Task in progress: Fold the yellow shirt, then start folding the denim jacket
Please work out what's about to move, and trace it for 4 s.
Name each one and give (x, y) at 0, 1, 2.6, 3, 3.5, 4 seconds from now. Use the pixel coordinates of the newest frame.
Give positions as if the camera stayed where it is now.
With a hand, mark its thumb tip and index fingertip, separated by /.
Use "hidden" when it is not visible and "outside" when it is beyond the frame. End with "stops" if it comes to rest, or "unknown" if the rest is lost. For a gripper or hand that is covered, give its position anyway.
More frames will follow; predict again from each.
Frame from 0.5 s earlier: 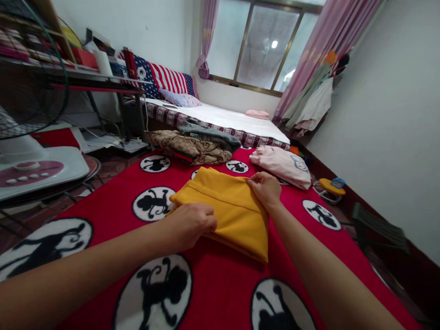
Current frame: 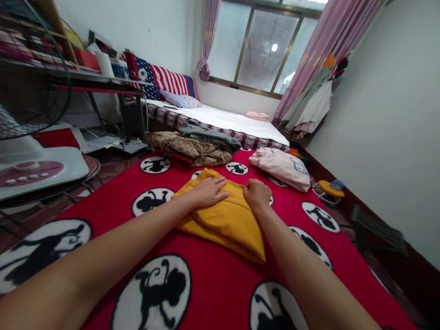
yellow shirt: (223, 212) (222, 212) (287, 160) (283, 162) stops
left hand: (231, 195)/(230, 185) (229, 194)/(224, 179) (210, 179)/(212, 181) (208, 178)/(211, 181) (204, 175)/(210, 172) (219, 147)/(220, 126)
right hand: (247, 186)/(246, 186) (246, 233)/(229, 214) (275, 155)/(279, 151) (260, 167)/(269, 159) (243, 192)/(243, 189) (248, 189)/(244, 191)

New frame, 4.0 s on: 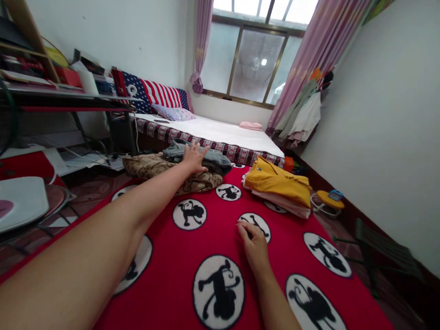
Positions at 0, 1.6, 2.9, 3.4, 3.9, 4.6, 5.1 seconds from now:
denim jacket: (203, 157) (202, 274) (199, 269) (201, 272) (202, 275) (261, 297) (245, 232)
brown patterned garment: (168, 172) (168, 172) (177, 164) (168, 170) stops
left hand: (208, 170)/(208, 148) (143, 203)/(161, 193) (194, 184)/(193, 170) (176, 217)/(173, 200) outside (198, 236)/(191, 199) (132, 172)/(115, 150)
right hand: (240, 226)/(236, 226) (271, 223)/(262, 218) (270, 222)/(260, 221) (257, 223)/(259, 218) unknown

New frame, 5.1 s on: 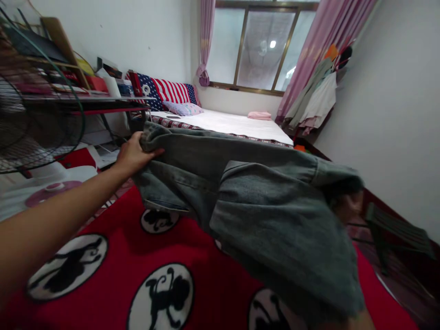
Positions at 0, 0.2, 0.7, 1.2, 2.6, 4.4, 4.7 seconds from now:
denim jacket: (251, 202) (227, 207) (220, 205) (211, 232) (204, 238) (200, 212) (202, 212)
left hand: (165, 154)/(151, 139) (163, 176)/(160, 159) (180, 216)/(187, 206) (152, 298)/(164, 284) (203, 206)/(200, 187) (151, 297)/(153, 292) (173, 211)/(164, 178)

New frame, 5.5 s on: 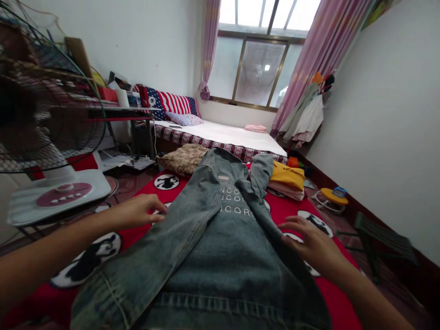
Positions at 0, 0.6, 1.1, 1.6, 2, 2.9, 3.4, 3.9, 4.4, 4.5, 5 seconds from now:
denim jacket: (220, 243) (217, 235) (208, 230) (210, 232) (212, 228) (218, 236) (216, 232) (215, 234) (213, 233) (214, 234) (208, 229)
left hand: (167, 221)/(170, 217) (201, 198)/(196, 183) (179, 146)/(176, 134) (231, 198)/(227, 187) (232, 198)/(227, 188) unknown
right hand: (282, 239)/(274, 234) (244, 215)/(239, 215) (244, 215)/(239, 216) (244, 215)/(239, 214) (250, 181)/(247, 181) (316, 194)/(314, 187) (284, 200)/(282, 195) (265, 191)/(257, 188) (243, 200)/(245, 193) stops

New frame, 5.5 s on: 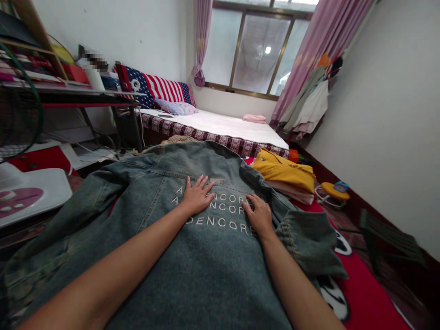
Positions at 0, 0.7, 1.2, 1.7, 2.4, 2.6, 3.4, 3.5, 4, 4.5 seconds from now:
denim jacket: (206, 243) (202, 253) (196, 258) (195, 261) (196, 265) (195, 266) (232, 258) (232, 255) (226, 240) (227, 233)
left hand: (215, 194)/(215, 183) (211, 215)/(210, 199) (102, 220)/(105, 201) (139, 112)/(132, 117) (56, 315)/(88, 275) (41, 322)/(65, 308) (227, 234)/(232, 215) (217, 213)/(211, 189) (213, 215)/(205, 197) (213, 213)/(207, 185)
right hand: (244, 203)/(246, 197) (240, 208)/(247, 198) (246, 213)/(246, 207) (254, 214)/(248, 212) (235, 212)/(243, 195) (231, 202)/(228, 196) (244, 198)/(253, 185) (251, 194)/(259, 186) (216, 166)/(220, 160) (220, 145)/(223, 145)

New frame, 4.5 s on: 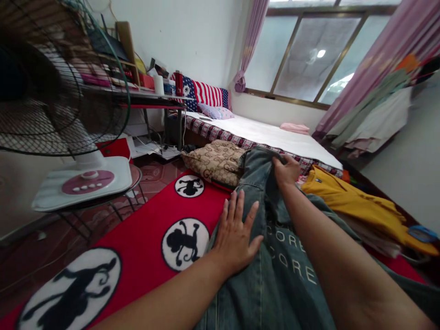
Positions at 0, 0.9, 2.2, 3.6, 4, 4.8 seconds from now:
denim jacket: (275, 266) (271, 278) (288, 312) (279, 300) (278, 292) (288, 297)
left hand: (260, 237)/(259, 203) (263, 240)/(256, 215) (268, 214)/(262, 205) (240, 186)/(247, 183) (257, 198)/(255, 193) (249, 208)/(256, 198)
right hand: (271, 158)/(272, 157) (254, 185)/(252, 175) outside (409, 250)/(399, 231) (327, 305)/(287, 258) (263, 276)/(256, 262)

